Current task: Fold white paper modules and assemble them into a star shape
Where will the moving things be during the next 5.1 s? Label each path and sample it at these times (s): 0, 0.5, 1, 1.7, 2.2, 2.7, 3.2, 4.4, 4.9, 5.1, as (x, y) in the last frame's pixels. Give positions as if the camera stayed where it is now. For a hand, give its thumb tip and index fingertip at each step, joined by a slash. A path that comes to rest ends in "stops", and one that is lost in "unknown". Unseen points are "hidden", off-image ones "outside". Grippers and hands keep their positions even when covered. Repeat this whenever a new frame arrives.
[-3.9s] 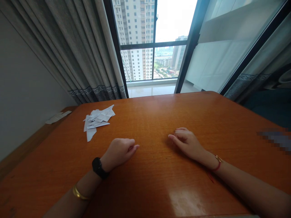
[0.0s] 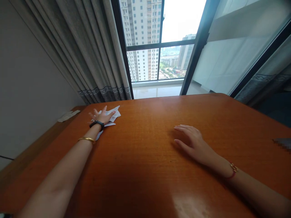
stack of square folded white papers: hidden (149, 139) (151, 140) (166, 130) (164, 137) (156, 157) (156, 159) (156, 148) (156, 141) (156, 145)
star-shaped folded white paper: hidden hidden hidden (157, 146) (157, 140) stops
triangular folded white paper: hidden hidden hidden hidden (146, 135) (139, 130) stops
left hand: (116, 112)/(107, 108) (150, 130)/(151, 116) (124, 110)/(122, 110) (152, 149)/(147, 126) (151, 141)/(148, 124) (157, 158)/(155, 147) (154, 159)/(150, 148) (152, 136)/(157, 140) (151, 135)/(154, 133) (151, 135)/(157, 134)
right hand: (177, 141)/(175, 130) (172, 147)/(167, 137) (155, 164)/(149, 144) (168, 137)/(167, 125) (164, 136)/(164, 126) (172, 133)/(173, 127) (173, 144)/(176, 132) (160, 139)/(163, 139) (161, 135)/(164, 136) (159, 137)/(164, 138)

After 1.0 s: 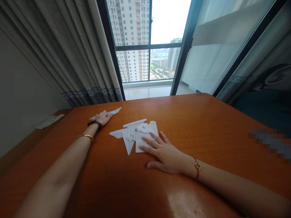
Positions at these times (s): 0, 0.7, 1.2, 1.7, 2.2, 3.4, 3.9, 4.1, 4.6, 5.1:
stack of square folded white papers: (144, 143) (159, 131) (156, 139) (150, 160) (149, 162) (149, 151) (148, 144) (148, 148) (144, 143) (140, 136)
star-shaped folded white paper: hidden (150, 149) (150, 143) stops
triangular folded white paper: hidden hidden (138, 138) (131, 134) stops
left hand: (115, 113)/(112, 112) (145, 152)/(140, 128) (143, 144)/(140, 126) (151, 161)/(148, 150) (147, 163)/(143, 152) (144, 139)/(149, 142) (143, 138)/(146, 135) (143, 138)/(149, 137) (151, 145)/(147, 138) (140, 137)/(141, 136)
right hand: (148, 168)/(141, 148) (160, 139)/(159, 126) (157, 138)/(156, 128) (164, 134)/(164, 128) (165, 144)/(168, 133) (152, 142)/(155, 141) (153, 137)/(156, 138) (152, 140)/(156, 140) (160, 129)/(163, 130) (160, 143)/(165, 135)

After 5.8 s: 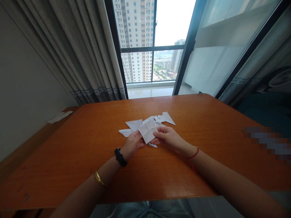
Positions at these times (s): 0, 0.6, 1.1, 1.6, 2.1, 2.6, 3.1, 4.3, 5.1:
stack of square folded white papers: (148, 131) (149, 133) (141, 125) (137, 125) (151, 135) (151, 136) (138, 130) (151, 141) (152, 151)
star-shaped folded white paper: (153, 145) (153, 145) (153, 145) (153, 145) (152, 142) (152, 140) (151, 139) hidden (168, 137)
left hand: (147, 131)/(150, 129) (148, 133)/(151, 131) (138, 127)/(139, 125) (136, 127)/(136, 123) (150, 134)/(149, 128) (150, 137)/(150, 131) (143, 133)/(142, 128) (154, 144)/(150, 137) (138, 127)/(138, 127)
right hand: (151, 134)/(151, 134) (154, 132)/(156, 127) (162, 124)/(163, 123) (165, 123)/(164, 123) (154, 131)/(154, 127) (153, 136)/(152, 134) (152, 138)/(152, 133) (156, 137)/(154, 131) (161, 123)/(162, 126)

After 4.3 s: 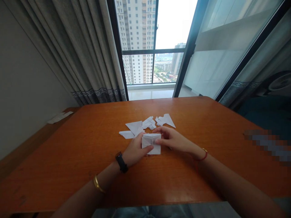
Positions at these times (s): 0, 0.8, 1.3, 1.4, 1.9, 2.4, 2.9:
stack of square folded white papers: (151, 144) (153, 153) stops
star-shaped folded white paper: hidden (169, 140) (169, 140) (169, 140) (156, 124) (145, 130) (137, 132)
left hand: (155, 146)/(150, 139) (138, 128)/(138, 128) (142, 130)/(141, 126) (139, 128)/(138, 124) (146, 135)/(146, 129) (148, 133)/(147, 128) (138, 135)/(133, 138)
right hand: (157, 139)/(155, 134) (161, 125)/(162, 129) (154, 133)/(150, 132) (161, 133)/(159, 130) (165, 125)/(161, 123) (151, 138)/(151, 128) (151, 164)/(152, 146)

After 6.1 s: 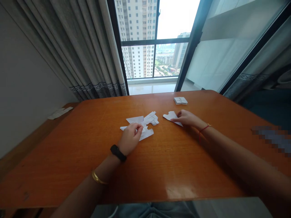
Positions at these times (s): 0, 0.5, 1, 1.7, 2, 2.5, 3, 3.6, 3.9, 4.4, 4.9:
heart-shaped folded white papers: (173, 117) (136, 119) (134, 119) (121, 113) (121, 115) (154, 139) (157, 133) (156, 133) (154, 124) (156, 137) (142, 136)
triangular folded white paper: (135, 121) (135, 121) (135, 121) (135, 121) (136, 110) (158, 141) hidden hidden hidden hidden hidden
left hand: (143, 127)/(143, 130) (141, 124)/(140, 124) (138, 124)/(137, 123) (127, 117)/(125, 121) (125, 117)/(123, 120) (152, 134)/(153, 138) (148, 139)/(150, 138) (148, 137)/(153, 136) (149, 132)/(148, 140) (156, 142)/(160, 139) (144, 133)/(144, 120)
right hand: (173, 117)/(179, 118) (151, 129)/(152, 128) (163, 127)/(158, 128) (149, 117)/(149, 113) (142, 106)/(143, 107) (153, 128)/(151, 128) (160, 136)/(164, 136) (159, 134)/(160, 128) (158, 134)/(158, 126) (153, 142)/(153, 154) (148, 146)/(147, 162)

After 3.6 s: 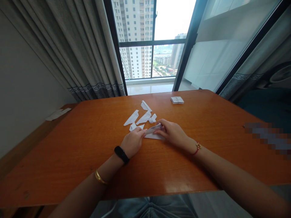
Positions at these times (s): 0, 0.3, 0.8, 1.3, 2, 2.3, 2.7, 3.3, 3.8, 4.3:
heart-shaped folded white papers: (153, 131) (150, 122) (152, 134) (139, 133) (139, 133) (145, 123) (146, 125) (152, 128) (151, 127) (153, 125)
left hand: (146, 134)/(150, 134) (146, 130)/(145, 138) (152, 138)/(156, 136) (141, 130)/(141, 118) (146, 134)/(142, 119) (147, 128)/(145, 129) (146, 128)/(144, 134) (150, 134)/(147, 133) (149, 131)/(149, 132) (151, 131)/(152, 137)
right hand: (156, 132)/(157, 126) (154, 132)/(155, 124) (150, 139)/(150, 150) (145, 142)/(145, 158) (144, 143)/(146, 157) (149, 134)/(148, 143) (150, 136)/(149, 144) (154, 129)/(154, 133) (152, 129)/(153, 131) (155, 126)/(155, 131)

